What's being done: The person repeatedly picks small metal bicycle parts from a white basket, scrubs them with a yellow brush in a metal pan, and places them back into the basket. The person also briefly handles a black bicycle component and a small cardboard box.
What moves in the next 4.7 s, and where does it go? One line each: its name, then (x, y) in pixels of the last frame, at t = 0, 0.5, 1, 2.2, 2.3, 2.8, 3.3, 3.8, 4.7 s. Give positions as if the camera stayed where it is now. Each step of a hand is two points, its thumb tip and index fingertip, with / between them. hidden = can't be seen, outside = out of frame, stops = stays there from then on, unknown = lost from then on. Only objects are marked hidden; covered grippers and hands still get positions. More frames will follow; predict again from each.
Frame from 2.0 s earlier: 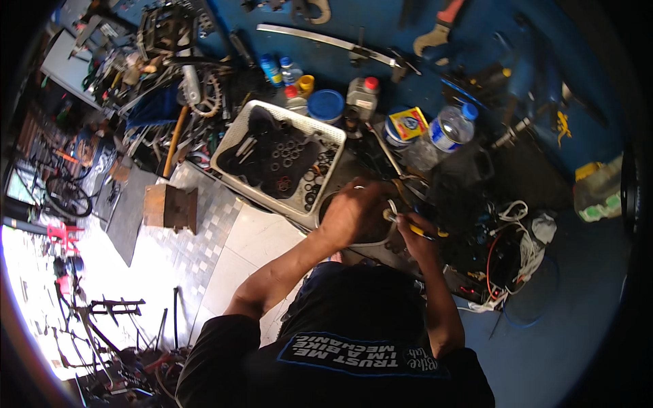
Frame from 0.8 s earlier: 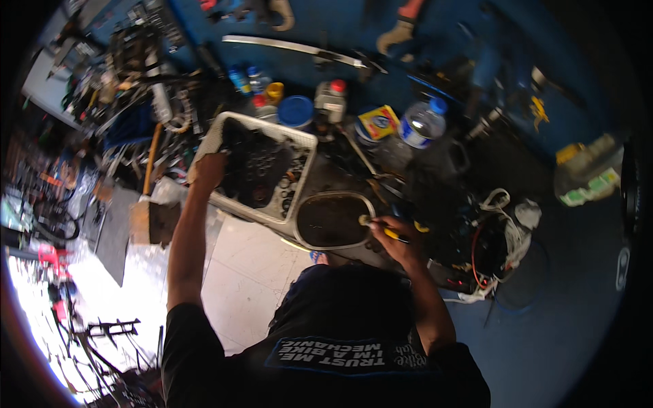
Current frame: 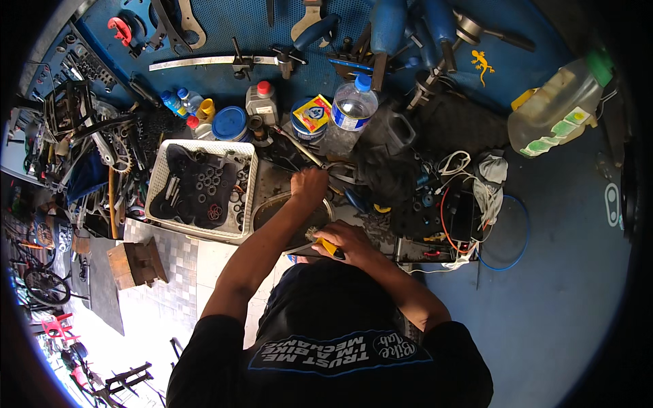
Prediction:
yellow-handled brush: (326, 244) (328, 245) (328, 245) (329, 243) (328, 243) (333, 241) (335, 241) (333, 231) (338, 200)
left hand: (320, 186)/(318, 182) (322, 183)/(317, 181) (309, 180)/(308, 176) (285, 209)/(288, 204) (297, 191)/(299, 185) (307, 182)/(318, 177) (300, 184)/(312, 173) (290, 194)/(292, 188) (291, 205)/(296, 195)
right hand: (316, 247)/(316, 235) (316, 250)/(316, 237) (316, 250)/(317, 237) (318, 247)/(318, 233) (317, 247)/(317, 234) (323, 246)/(324, 232) (324, 248)/(325, 233) (323, 234)/(326, 221) (316, 195)/(322, 201)

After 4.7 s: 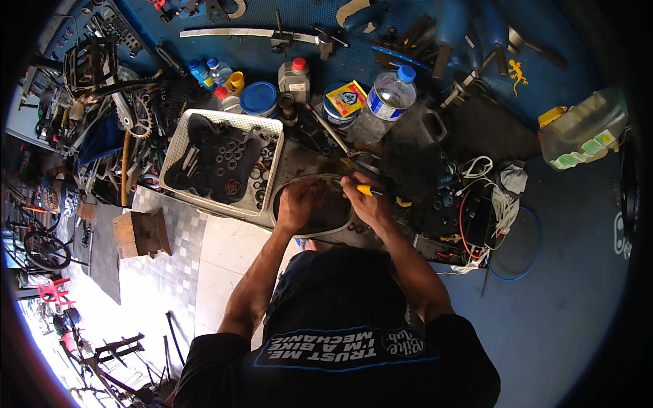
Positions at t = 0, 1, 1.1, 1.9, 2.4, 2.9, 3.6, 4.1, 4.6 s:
yellow-handled brush: (361, 188) (355, 203) (355, 203) (348, 197) (353, 192) (351, 205) (348, 196) (354, 200) (358, 201)
small metal bicycle part: (317, 189) (316, 200) (316, 199) (313, 190) (313, 188) (313, 190) (308, 190) (315, 195) (308, 202)
left hand: (311, 189)/(317, 178) (310, 192)/(313, 191) (311, 192)/(313, 192) (308, 192)/(314, 184) (307, 185)/(314, 177) (305, 183)/(312, 178) (306, 196)/(311, 184) (305, 188)/(309, 177) (301, 189)/(301, 186)
right hand: (340, 180)/(345, 187) (338, 204)/(336, 194) (338, 206)/(337, 196) (329, 197)/(330, 190) (334, 182)/(333, 184) (335, 200)/(334, 189) (329, 196)/(330, 191) (329, 198)/(331, 192) (341, 203)/(338, 190)

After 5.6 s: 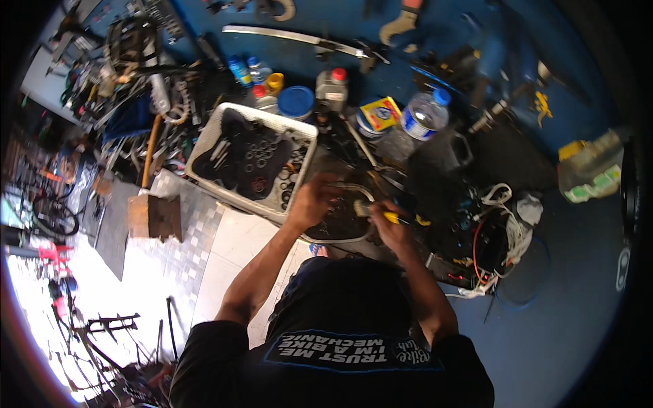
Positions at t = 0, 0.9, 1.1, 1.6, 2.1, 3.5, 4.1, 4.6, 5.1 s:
yellow-handled brush: (386, 214) (401, 215) (400, 217) (386, 217) (385, 222) (379, 204) (377, 211) stops
small metal bicycle part: hidden hidden hidden hidden (324, 210) (333, 194) (334, 193) (332, 195) (333, 199)
left hand: (327, 193)/(335, 179) (256, 146)/(252, 145) (233, 130)/(222, 127) (325, 212)/(328, 199) (320, 220)/(328, 210) (331, 188)/(334, 181) (327, 183)/(332, 180) (333, 186)/(336, 183) (330, 191)/(332, 187)
right hand: (368, 205)/(369, 207) (389, 209)/(390, 208) (387, 210)/(389, 210) (375, 212)/(376, 211) (373, 218)/(375, 213) (362, 200)/(360, 189) (363, 209)/(364, 201) (357, 210)/(358, 200) (361, 214)/(364, 205)

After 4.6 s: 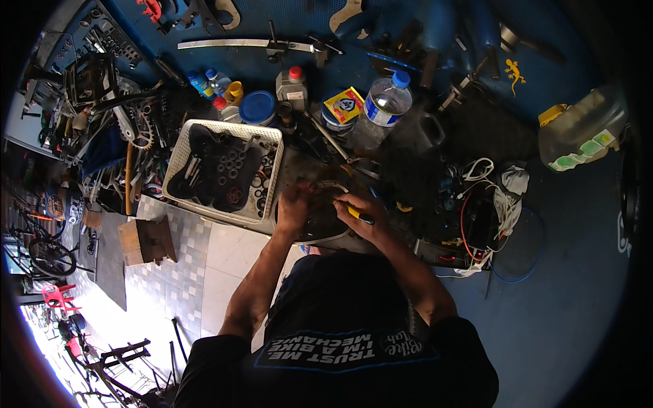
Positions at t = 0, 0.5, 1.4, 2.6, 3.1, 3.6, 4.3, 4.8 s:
yellow-handled brush: (353, 211) (354, 211) (357, 210) (353, 197) (348, 215) (357, 212) (338, 209) (357, 199)
right hand: (336, 208)/(336, 198) (341, 211)/(343, 202) (341, 207)/(342, 199) (336, 190)/(335, 190) (334, 208)/(332, 196) (343, 212)/(336, 202) (324, 200)/(323, 191) (337, 187)/(337, 189)

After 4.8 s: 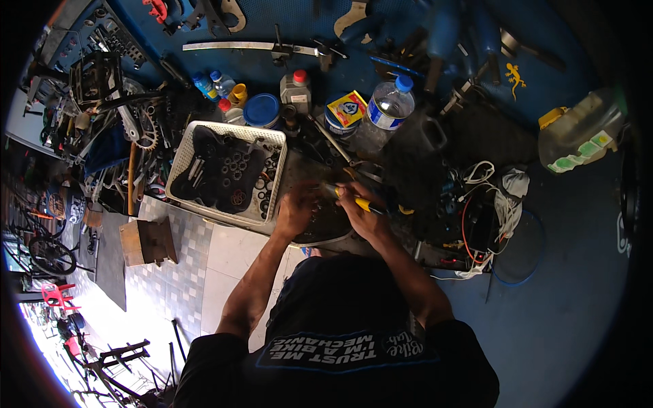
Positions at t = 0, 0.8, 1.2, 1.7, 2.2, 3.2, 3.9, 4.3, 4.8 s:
yellow-handled brush: (359, 202) (356, 209) (359, 207) (362, 212) (344, 211) (381, 215) (385, 220) (378, 220) (357, 227)
small metal bicycle part: (315, 196) (313, 200) (314, 206) (312, 209) (313, 201) hidden hidden hidden hidden
left hand: (310, 194)/(312, 181) (308, 201)/(313, 187) (310, 199)/(312, 192) (313, 200)/(318, 197) (314, 203)/(321, 190) (320, 191)/(320, 180) (229, 147)/(228, 147) (208, 145)/(205, 150) (272, 137)/(271, 106)
right hand: (340, 190)/(339, 193) (341, 199)/(338, 199) (338, 207)/(335, 198) (345, 216)/(341, 204) (333, 203)/(333, 196) (364, 206)/(362, 209) (372, 213)/(371, 213) (363, 214)/(364, 214) (345, 229)/(348, 221)

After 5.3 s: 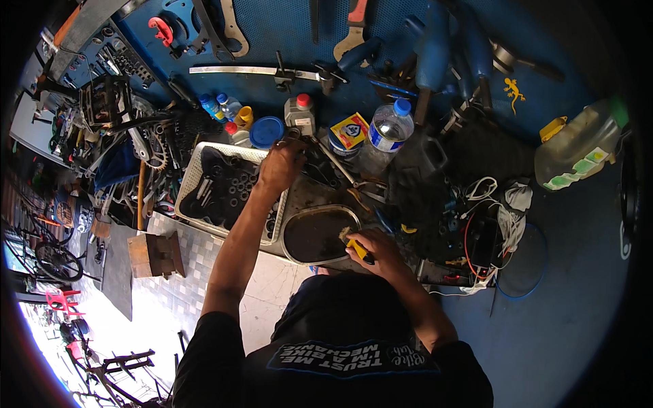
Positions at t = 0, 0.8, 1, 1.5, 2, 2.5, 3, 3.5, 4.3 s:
yellow-handled brush: (356, 246) (360, 249) (360, 248) (360, 245) (350, 233) (353, 228) (356, 237) (371, 231) (361, 233)
black bicycle linkage component: (318, 171) (324, 174) (313, 150) (313, 226) (314, 250) (314, 246) (315, 247) (322, 245) (317, 253)
left hand: (303, 160)/(305, 147) (326, 170)/(337, 156) (314, 145)/(319, 129) (306, 196)/(325, 194) (319, 227)/(325, 234) (319, 224)/(325, 234) (319, 224)/(326, 230) (312, 229)/(335, 227) (324, 234)/(326, 230)
right hand: (348, 251)/(350, 236) (351, 252)/(352, 237) (351, 252)/(353, 237) (350, 248)/(354, 235) (337, 225)/(341, 222) (338, 227)/(343, 223) (340, 228)/(344, 223) (357, 224)/(357, 215) (339, 228)/(346, 226)

